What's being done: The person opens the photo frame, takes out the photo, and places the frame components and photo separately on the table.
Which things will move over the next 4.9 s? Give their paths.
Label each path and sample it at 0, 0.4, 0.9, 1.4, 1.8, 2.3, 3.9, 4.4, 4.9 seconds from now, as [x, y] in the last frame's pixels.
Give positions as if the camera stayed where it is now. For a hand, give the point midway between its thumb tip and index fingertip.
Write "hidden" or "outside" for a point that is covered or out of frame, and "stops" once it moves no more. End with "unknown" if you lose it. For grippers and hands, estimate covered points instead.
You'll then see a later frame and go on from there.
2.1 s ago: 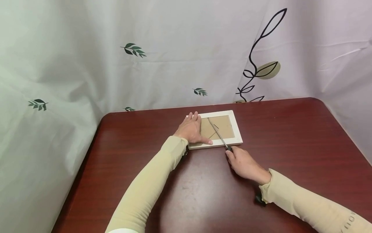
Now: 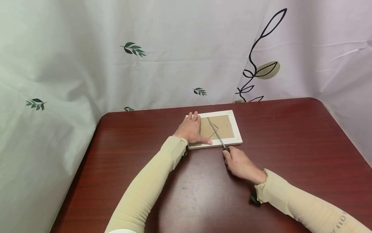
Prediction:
screwdriver with black and yellow handle: [224, 146] [224, 146] [225, 145] [226, 144] [238, 142] [260, 137] hidden hidden [294, 140]
right hand: [224, 156] [224, 155] [224, 155] [227, 153] [240, 149] [263, 142] unknown

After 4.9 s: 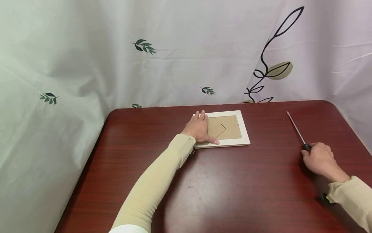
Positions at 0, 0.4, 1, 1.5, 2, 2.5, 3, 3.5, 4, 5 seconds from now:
right hand: [309, 150] [299, 144] [238, 141] [238, 143] [240, 145] [243, 140] [244, 132] [244, 130] [244, 128] [235, 116]

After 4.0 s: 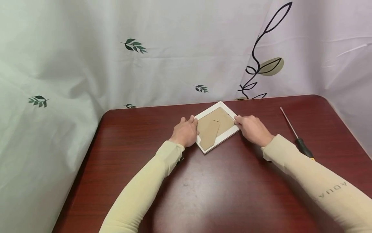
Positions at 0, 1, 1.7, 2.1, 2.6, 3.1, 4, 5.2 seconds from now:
left hand: [195, 125] [199, 138] [211, 148] [213, 147] [205, 143] [196, 122] unknown
right hand: [237, 125] [228, 113] [220, 110] [218, 109] [220, 107] [216, 118] [221, 115] [217, 106]

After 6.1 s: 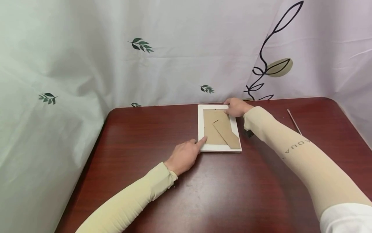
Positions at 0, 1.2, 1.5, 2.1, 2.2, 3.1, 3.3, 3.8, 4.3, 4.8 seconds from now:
cream photo frame: [219, 128] [217, 127] [214, 125] [211, 122] [208, 120] [206, 118] [207, 118] [210, 116] [214, 116] [215, 117]
brown backing board with stand: [219, 127] [218, 126] [215, 124] [212, 122] [210, 120] [209, 119] [211, 119] [214, 122] hidden hidden
left hand: [198, 144] [202, 141] [200, 138] [194, 133] [193, 131] [195, 127] [197, 129] [205, 131] [211, 135] [218, 135]
right hand: [223, 107] [223, 108] [222, 108] [220, 106] [218, 104] [213, 90] [211, 88] [208, 84] [211, 93] [216, 98]

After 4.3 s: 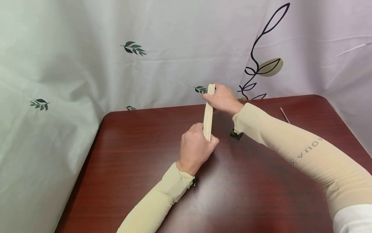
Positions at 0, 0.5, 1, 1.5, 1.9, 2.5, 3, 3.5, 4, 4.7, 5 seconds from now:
cream photo frame: [208, 116] [209, 118] [208, 123] [209, 123] [213, 122] [213, 123] [215, 126] [216, 127] stops
photo of a potted plant: hidden [206, 117] [207, 123] [208, 123] [213, 121] [214, 122] [215, 125] [216, 126] [218, 127] stops
left hand: [205, 135] [213, 135] [196, 118] [194, 129] [199, 129] [199, 127] [199, 129] [200, 132] stops
right hand: [205, 94] [209, 98] [211, 98] [212, 95] [217, 97] [218, 108] [223, 121] [225, 126] [226, 126] [226, 129] [226, 129]

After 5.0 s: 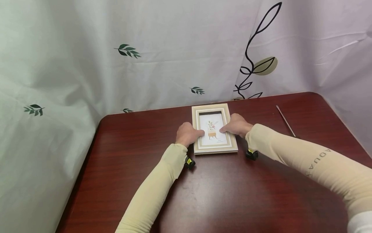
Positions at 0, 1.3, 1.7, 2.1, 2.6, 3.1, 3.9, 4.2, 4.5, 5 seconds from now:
cream photo frame: [214, 128] [211, 126] [194, 122] [176, 125] [159, 132] [150, 137] [148, 139] stops
left hand: [197, 135] [195, 133] [176, 123] [156, 123] [139, 132] [126, 137] [126, 140] [124, 135] [135, 121] [178, 117]
right hand: [223, 129] [221, 123] [210, 114] [190, 117] [168, 129] [156, 136] [157, 136] [162, 127] [177, 116] [199, 122]

